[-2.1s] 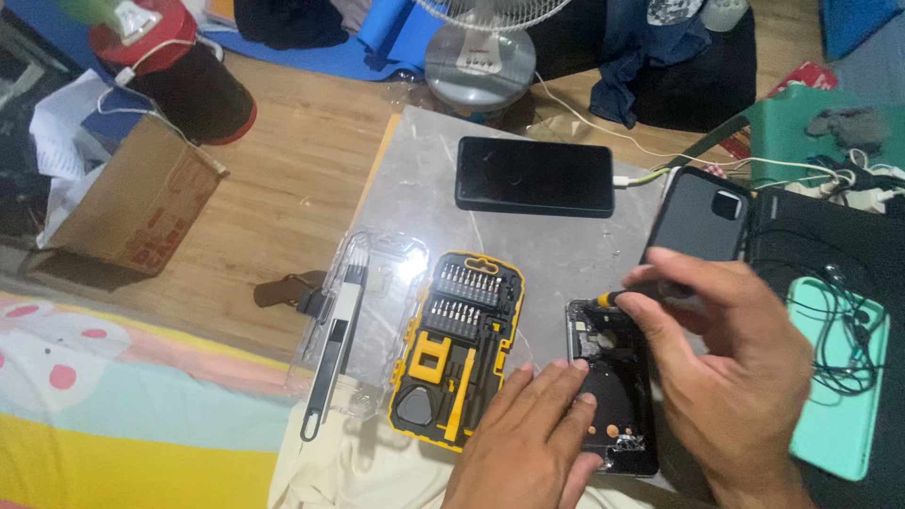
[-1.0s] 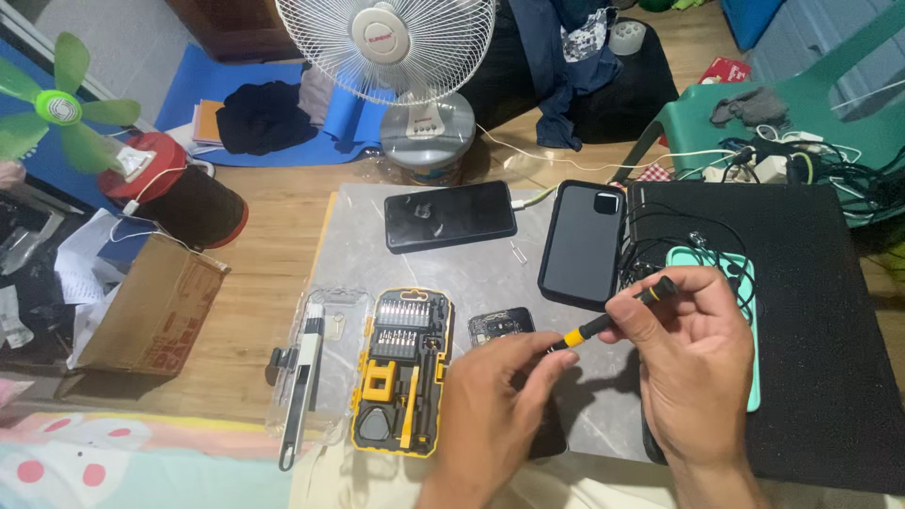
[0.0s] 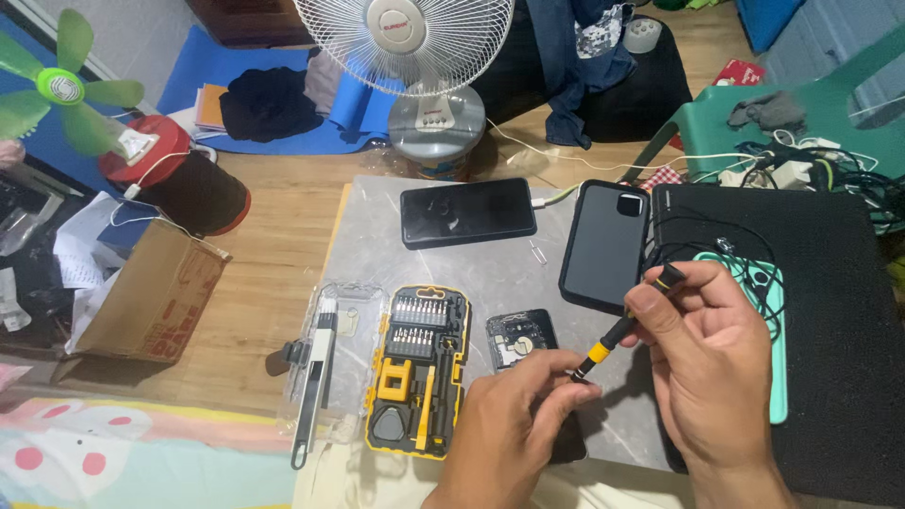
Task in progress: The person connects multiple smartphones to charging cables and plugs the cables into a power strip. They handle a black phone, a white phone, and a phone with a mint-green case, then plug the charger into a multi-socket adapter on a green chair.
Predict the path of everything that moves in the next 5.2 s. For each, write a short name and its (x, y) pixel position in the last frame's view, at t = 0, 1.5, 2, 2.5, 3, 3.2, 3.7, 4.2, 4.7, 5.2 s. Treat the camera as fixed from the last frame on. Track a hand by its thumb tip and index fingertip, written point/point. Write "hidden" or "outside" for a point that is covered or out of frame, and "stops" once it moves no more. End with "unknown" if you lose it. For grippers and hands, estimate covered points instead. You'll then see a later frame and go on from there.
black and yellow screwdriver: (624, 325) (531, 342) (440, 379) (446, 379) (445, 377) (442, 369) (437, 411) (435, 410) (441, 402) (441, 402)
left hand: (586, 387)/(578, 366) (420, 329)/(421, 315) (397, 328)/(407, 307) (401, 331)/(399, 322) (403, 332)/(402, 323) (404, 334)/(402, 325) (404, 334)/(402, 325) (402, 333)/(403, 324) (411, 329)/(398, 307) (401, 329)/(385, 310)
right hand: (644, 293)/(653, 278) (529, 344)/(534, 304) (452, 470)/(432, 448) (453, 487)/(423, 454) (454, 480)/(426, 453) (454, 463)/(427, 446) (449, 418)/(445, 380) (440, 410)/(433, 367) (425, 342)/(423, 316) (451, 306)/(445, 278)

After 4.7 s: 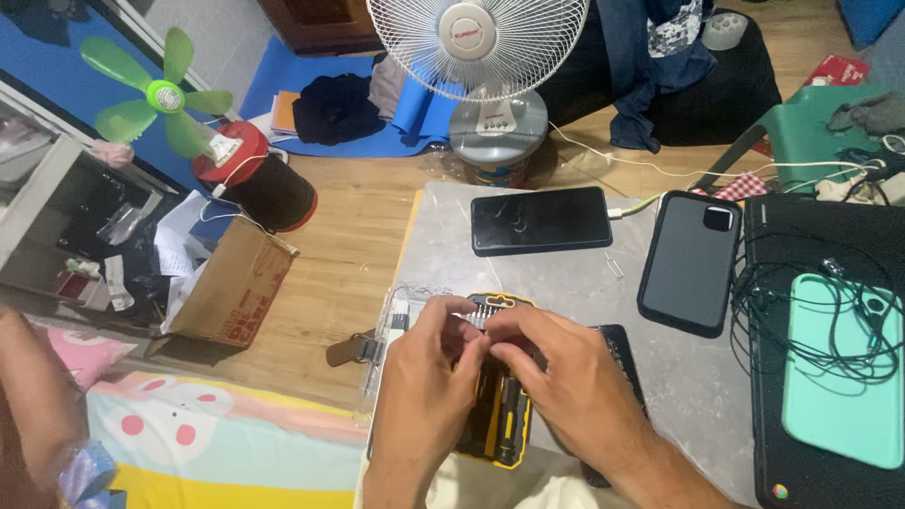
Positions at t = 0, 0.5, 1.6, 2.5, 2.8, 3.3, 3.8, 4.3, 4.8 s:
left hand: (482, 338)/(468, 314) (470, 336)/(454, 316) (470, 352)/(460, 338) (470, 357)/(456, 342) (471, 353)/(451, 301) (439, 355)/(446, 300) (438, 355)/(442, 301) (426, 361)/(438, 296) (420, 354)/(441, 293)
right hand: (497, 352)/(495, 325) (524, 317)/(518, 288) (530, 332)/(525, 304) (504, 325)/(499, 309) (501, 328)/(496, 321) (469, 344)/(458, 329) (470, 345)/(460, 337) (469, 350)/(462, 339) (477, 358)/(468, 332)

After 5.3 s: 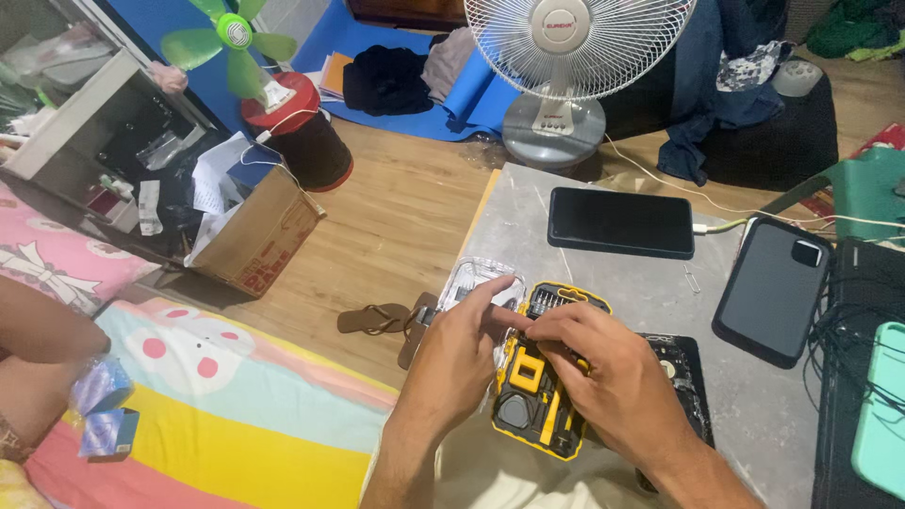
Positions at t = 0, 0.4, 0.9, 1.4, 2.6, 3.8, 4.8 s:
black phone with exposed back: (680, 385) (680, 385) (680, 385) (680, 385) (705, 418) (721, 400) (736, 401)
left hand: (477, 336)/(506, 280) (480, 335)/(512, 277) (497, 343)/(511, 290) (614, 425)/(606, 354) (660, 418)/(635, 355) (660, 429)/(670, 378) (643, 361)/(719, 386)
right hand: (546, 357)/(535, 332) (549, 353)/(531, 322) (657, 393)/(662, 346) (720, 408)/(728, 370) (706, 448)/(701, 403) (732, 408)/(718, 381) outside

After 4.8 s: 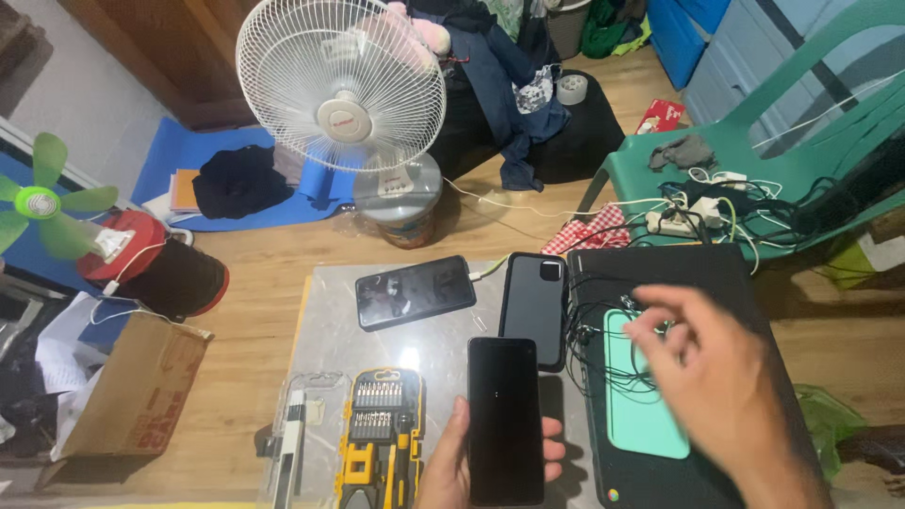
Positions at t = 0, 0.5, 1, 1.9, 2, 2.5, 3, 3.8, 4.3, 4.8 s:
black phone with exposed back: (505, 420) (512, 415) (513, 417) (514, 421) (513, 421) (517, 425) (524, 419) (508, 375) (503, 400) (508, 415)
black wired earphones: (617, 339) (629, 343) (623, 340) (623, 339) (622, 339) (621, 343) (613, 363) (577, 338) (567, 349) (581, 367)
left hand: (455, 402)/(524, 395) (461, 397)/(532, 388) (464, 397)/(533, 391) (466, 401)/(530, 393) (467, 400)/(533, 394) (470, 404)/(536, 397) (480, 396)/(540, 389) (466, 362)/(537, 352) (459, 395)/(526, 377) (460, 419)/(533, 391)
right hand: (630, 332)/(643, 291) (671, 348)/(671, 329) (653, 344)/(662, 313) (648, 327)/(650, 289) (651, 324)/(650, 285) (641, 339)/(636, 323) (643, 295)/(634, 282) (599, 292)/(584, 298) (576, 305)/(568, 285) (568, 319)/(567, 297)

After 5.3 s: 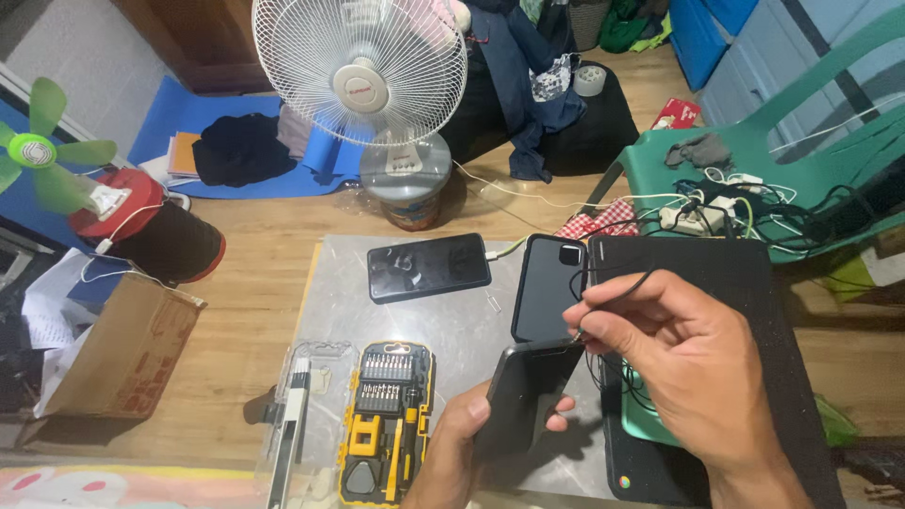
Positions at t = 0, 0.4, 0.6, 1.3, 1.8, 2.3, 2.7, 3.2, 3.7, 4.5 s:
black phone with exposed back: (527, 397) (526, 396) (527, 397) (520, 399) (503, 381) (510, 363) (513, 361) (504, 350) (499, 352) (506, 360)
black wired earphones: (608, 353) (607, 346) (607, 346) (590, 325) (642, 345) (642, 345) (642, 345) (642, 345) (642, 345) (628, 308)
left hand: (481, 397)/(548, 373) (478, 389)/(544, 373) (475, 372)/(543, 370) (472, 370)/(537, 366) (448, 355)/(487, 365) (471, 350)/(483, 328) (498, 381)/(475, 321) (545, 384)/(481, 316) (537, 380)/(470, 316) (542, 393)/(480, 317)
right hand: (595, 320)/(591, 299) (594, 316)/(582, 307) (590, 308)/(578, 308) (571, 307)/(559, 308) (546, 385)/(536, 360) (545, 390)/(538, 357) (549, 386)/(541, 356) (546, 396)/(532, 361) (568, 341)/(558, 327) (540, 299)/(532, 314)

